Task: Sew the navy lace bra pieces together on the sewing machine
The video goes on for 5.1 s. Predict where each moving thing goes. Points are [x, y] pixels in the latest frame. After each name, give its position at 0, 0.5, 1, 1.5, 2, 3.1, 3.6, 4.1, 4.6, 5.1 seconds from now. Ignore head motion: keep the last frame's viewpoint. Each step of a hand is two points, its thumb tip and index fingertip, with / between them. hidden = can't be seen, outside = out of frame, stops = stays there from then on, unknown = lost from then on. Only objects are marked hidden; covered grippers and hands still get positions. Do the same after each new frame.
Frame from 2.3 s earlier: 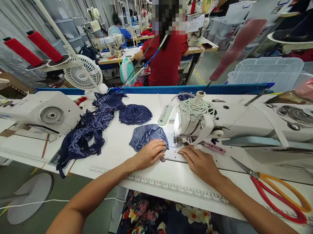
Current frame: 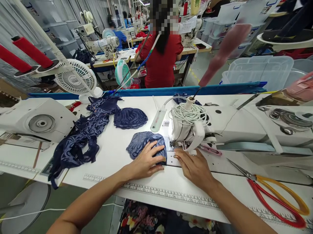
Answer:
navy lace bra cup: [145, 144] [145, 143] [145, 143] [150, 139] [151, 139] [151, 139] [151, 139] stops
left hand: [163, 168]/[164, 161] [163, 168]/[164, 161] [165, 168]/[168, 155] [172, 163]/[174, 152] [170, 157]/[170, 158] [166, 153]/[164, 158] [170, 155]/[165, 159] [167, 151]/[168, 155] stops
right hand: [180, 156]/[175, 153] [187, 153]/[187, 153] [178, 149]/[178, 150] [202, 154]/[200, 151] [179, 157]/[179, 157] [172, 157]/[170, 156] [175, 157]/[171, 155] [177, 160]/[171, 158] [184, 158]/[176, 157] [182, 158]/[175, 155]

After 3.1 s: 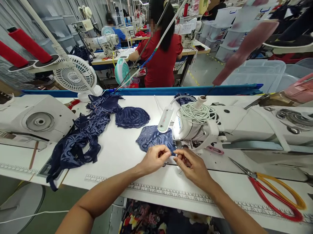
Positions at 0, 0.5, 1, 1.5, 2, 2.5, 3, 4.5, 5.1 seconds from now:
left hand: [171, 153]/[169, 158] [175, 154]/[170, 159] [172, 151]/[173, 154] [171, 151]/[171, 155] [172, 151]/[172, 155] [169, 152]/[174, 153] [169, 156]/[173, 155] [170, 154]/[175, 153] [166, 147]/[173, 145]
right hand: [177, 157]/[175, 155] [180, 157]/[176, 155] [182, 159]/[175, 158] [188, 158]/[181, 156] [186, 157]/[179, 154] stops

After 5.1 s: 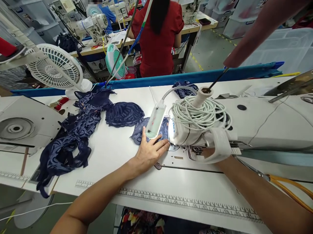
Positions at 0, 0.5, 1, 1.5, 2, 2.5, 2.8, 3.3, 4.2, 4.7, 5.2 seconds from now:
navy lace bra cup: [150, 133] [149, 131] [148, 132] [149, 132] [149, 133] [149, 133] [150, 133] [144, 137] [152, 181] [165, 191] [160, 181]
left hand: [161, 147]/[169, 144] [156, 146]/[169, 143] [156, 145]/[169, 142] [154, 147]/[169, 145] [155, 148]/[169, 145] [157, 150]/[169, 145] [161, 148]/[167, 144] [155, 146]/[157, 149] [160, 178]/[156, 181] [158, 184]/[161, 184] [153, 184]/[156, 185]

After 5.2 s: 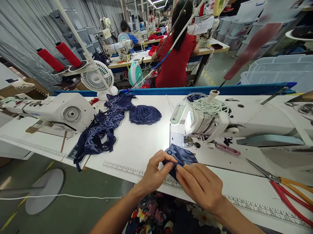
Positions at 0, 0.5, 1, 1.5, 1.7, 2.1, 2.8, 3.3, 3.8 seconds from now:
navy lace bra cup: [179, 161] [172, 172] [140, 177] [123, 185] [124, 179] [140, 175] [154, 188] [158, 184] [160, 185]
navy lace bra cup: [145, 114] [145, 114] [145, 114] [141, 116] [138, 115] [162, 156] [172, 164] [178, 170] [179, 172]
left hand: [173, 162]/[176, 164] [166, 161]/[167, 164] [136, 159]/[138, 160] [122, 160]/[123, 164] [124, 155]/[127, 156] [146, 148]/[147, 150] [165, 160]/[166, 161] [175, 164]/[175, 166] [176, 162]/[175, 166]
right hand: [180, 171]/[176, 173] [174, 164]/[173, 168] [145, 143]/[147, 148] [144, 112]/[144, 114] [141, 111]/[142, 113] [159, 148]/[159, 141] [179, 158]/[181, 167] [181, 165]/[177, 164] [179, 164]/[177, 165]

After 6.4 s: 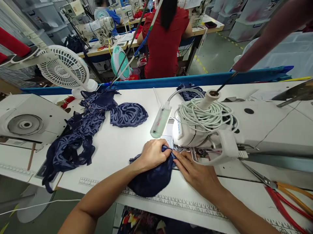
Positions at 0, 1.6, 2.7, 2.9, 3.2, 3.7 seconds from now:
navy lace bra cup: [152, 176] [154, 168] stops
navy lace bra cup: [136, 160] [137, 154] stops
left hand: [168, 149]/[168, 150] [169, 144]/[168, 143] [171, 146]/[169, 145] [170, 146]/[169, 146] [169, 145]/[168, 144] [170, 144]/[168, 143]
right hand: [184, 160]/[172, 154] [184, 159]/[178, 157] [194, 154]/[188, 154] unknown

